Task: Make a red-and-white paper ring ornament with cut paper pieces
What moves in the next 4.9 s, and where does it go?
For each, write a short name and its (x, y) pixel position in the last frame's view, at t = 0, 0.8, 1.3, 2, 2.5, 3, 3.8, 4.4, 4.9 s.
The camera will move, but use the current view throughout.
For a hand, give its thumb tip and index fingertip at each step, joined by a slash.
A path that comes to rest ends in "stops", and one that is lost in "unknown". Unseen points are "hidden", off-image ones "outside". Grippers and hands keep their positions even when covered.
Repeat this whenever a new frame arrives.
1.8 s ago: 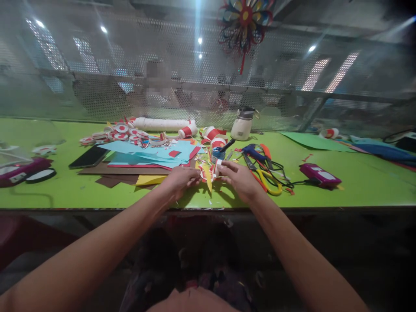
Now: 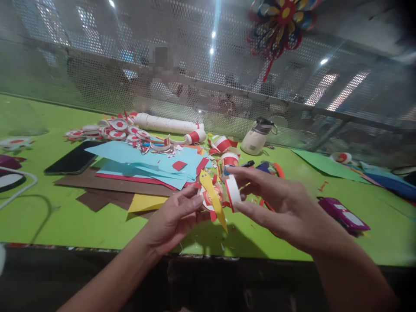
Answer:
red-and-white paper ornament with yellow head and tail: (210, 195) (207, 197) (205, 197) (205, 199) (202, 203) (202, 201) (210, 203) (211, 208) (216, 213)
white paper cup ring: (233, 193) (216, 198) (214, 197) (215, 200) (207, 194) (204, 192) (213, 192) (220, 201) (224, 208)
left hand: (204, 199)/(208, 189) (207, 203)/(211, 190) (206, 203)/(209, 188) (208, 207)/(208, 183) (199, 198)/(204, 193) (198, 194)/(203, 190) (206, 198)/(211, 194) (212, 205)/(219, 193) (216, 213)/(218, 192)
right hand: (235, 206)/(226, 174) (216, 208)/(210, 183) (216, 207)/(208, 182) (220, 215)/(215, 187) (205, 200)/(206, 186) (199, 190)/(203, 189) (204, 190)/(208, 193) (221, 204)/(218, 185) (226, 220)/(220, 198)

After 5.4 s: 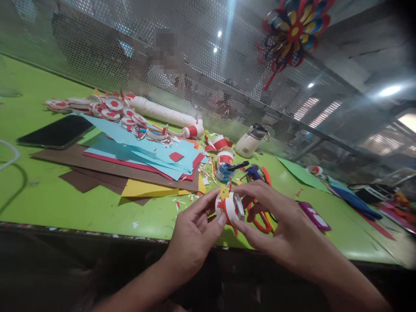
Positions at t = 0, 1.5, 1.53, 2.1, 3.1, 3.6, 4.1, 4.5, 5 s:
red-and-white paper ornament with yellow head and tail: (224, 207) (225, 211) (225, 212) (223, 216) (220, 218) (223, 219) (220, 221) (218, 224) (216, 221)
white paper cup ring: (234, 208) (233, 210) (233, 210) (231, 213) (226, 215) (229, 216) (225, 215) (224, 220) (223, 220)
left hand: (228, 215)/(224, 189) (234, 213)/(232, 196) (234, 212)/(232, 196) (231, 215)/(234, 196) (220, 211)/(231, 208) (226, 212)/(237, 213) (225, 218)/(237, 212) (224, 224)/(236, 217) (221, 220)/(234, 214)
right hand: (237, 222)/(229, 194) (236, 220)/(233, 202) (236, 220)/(233, 202) (232, 223)/(229, 202) (226, 221)/(225, 203) (230, 224)/(225, 204) (229, 227)/(222, 209) (228, 232)/(221, 212) (221, 233)/(221, 207)

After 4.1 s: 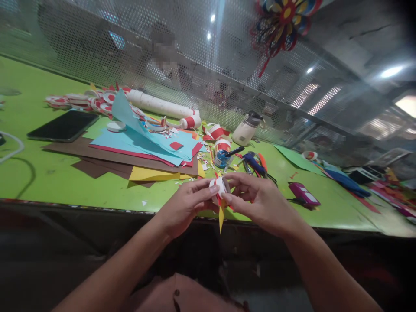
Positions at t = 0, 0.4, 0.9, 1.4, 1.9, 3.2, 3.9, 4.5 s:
red-and-white paper ornament with yellow head and tail: (216, 192) (215, 194) (213, 192) (212, 190) (216, 191) (225, 199) (225, 204) (218, 200)
white paper cup ring: (221, 187) (220, 190) (219, 191) (217, 190) (217, 189) (226, 202) (226, 205) (223, 203)
left hand: (220, 188)/(230, 184) (219, 192)/(230, 187) (217, 190)/(228, 186) (217, 190)/(226, 182) (218, 186)/(226, 184) (222, 207)/(229, 200) (217, 197)/(229, 191) (217, 207)/(221, 185)
right hand: (224, 195)/(218, 184) (223, 199)/(217, 186) (218, 201)/(218, 182) (215, 200)/(220, 174) (225, 192)/(228, 168) (238, 190)/(237, 196) (232, 181)/(233, 187) (223, 216)/(229, 191)

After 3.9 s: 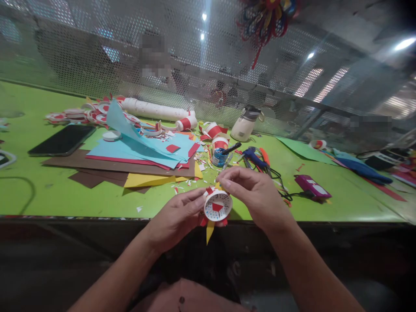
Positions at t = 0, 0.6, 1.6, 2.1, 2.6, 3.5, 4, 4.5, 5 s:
red-and-white paper ornament with yellow head and tail: (215, 205) (207, 202) (205, 204) (205, 204) (206, 214) (203, 200) (206, 217) (207, 224) (198, 196)
white paper cup ring: (218, 205) (213, 204) (210, 207) (208, 208) (208, 218) (204, 197) (209, 214) (210, 220) (199, 193)
left hand: (207, 199)/(220, 191) (206, 209)/(211, 185) (201, 212)/(207, 186) (198, 209)/(206, 188) (193, 211)/(208, 198) (192, 188)/(203, 184) (197, 205)/(203, 200) (199, 213)/(208, 211) (197, 189)/(206, 185)
right hand: (221, 181)/(223, 187) (214, 218)/(217, 191) (217, 222)/(212, 194) (226, 218)/(227, 193) (218, 195)/(218, 201) (231, 196)/(227, 194) (209, 227)/(209, 202) (206, 231)/(210, 208) (224, 198)/(221, 190)

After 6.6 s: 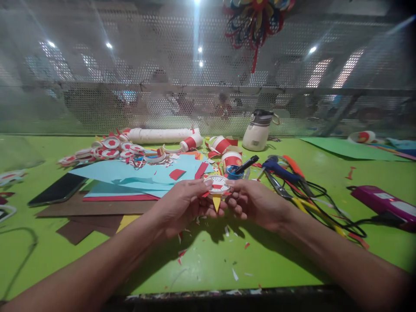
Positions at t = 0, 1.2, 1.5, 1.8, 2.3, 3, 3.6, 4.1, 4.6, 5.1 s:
red-and-white paper ornament with yellow head and tail: (216, 188) (215, 184) (215, 190) (208, 185) (210, 184) (213, 191) (210, 189) (213, 192) (206, 181) (213, 187)
white paper cup ring: (216, 185) (216, 180) (216, 187) (209, 182) (210, 183) (213, 188) (211, 186) (214, 189) (207, 181) (214, 187)
left hand: (216, 183)/(227, 191) (219, 189)/(220, 184) (214, 180)/(216, 191) (215, 181)/(209, 184) (214, 180)/(210, 183) (215, 185)/(222, 185) (213, 185)/(221, 182) (217, 187)/(222, 187) (213, 178)/(208, 180) (221, 185)/(211, 187)
right hand: (226, 184)/(225, 196) (226, 179)/(224, 195) (224, 185)/(228, 197) (222, 186)/(225, 199) (220, 198)/(227, 204) (220, 206)/(221, 207) (220, 207)/(216, 208) (218, 204)/(216, 207) (228, 194)/(225, 174) (224, 200)/(218, 172)

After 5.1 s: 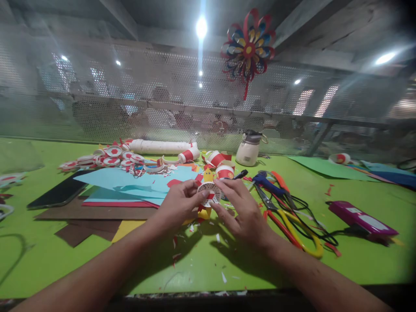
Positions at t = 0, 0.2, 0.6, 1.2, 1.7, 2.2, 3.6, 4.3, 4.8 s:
red-and-white paper ornament with yellow head and tail: (208, 193) (208, 194) (209, 195) (208, 196) (210, 201) (208, 204) (217, 195) (216, 195) (218, 200)
white paper cup ring: (209, 194) (208, 195) (209, 196) (208, 196) (210, 200) (208, 203) (218, 192) (216, 194) (218, 200)
left hand: (215, 192)/(207, 194) (211, 192)/(206, 193) (212, 195)/(207, 195) (213, 194)/(209, 193) (207, 184)/(211, 196) (206, 190)/(207, 195) (216, 201)/(213, 204) (211, 188)/(213, 194) (213, 197)/(214, 200)
right hand: (217, 205)/(213, 181) (217, 201)/(213, 184) (219, 195)/(212, 187) (221, 189)/(215, 189) (219, 193)/(217, 202) (217, 195)/(214, 203) (224, 187)/(217, 194) (224, 188)/(221, 192) (226, 186)/(223, 195)

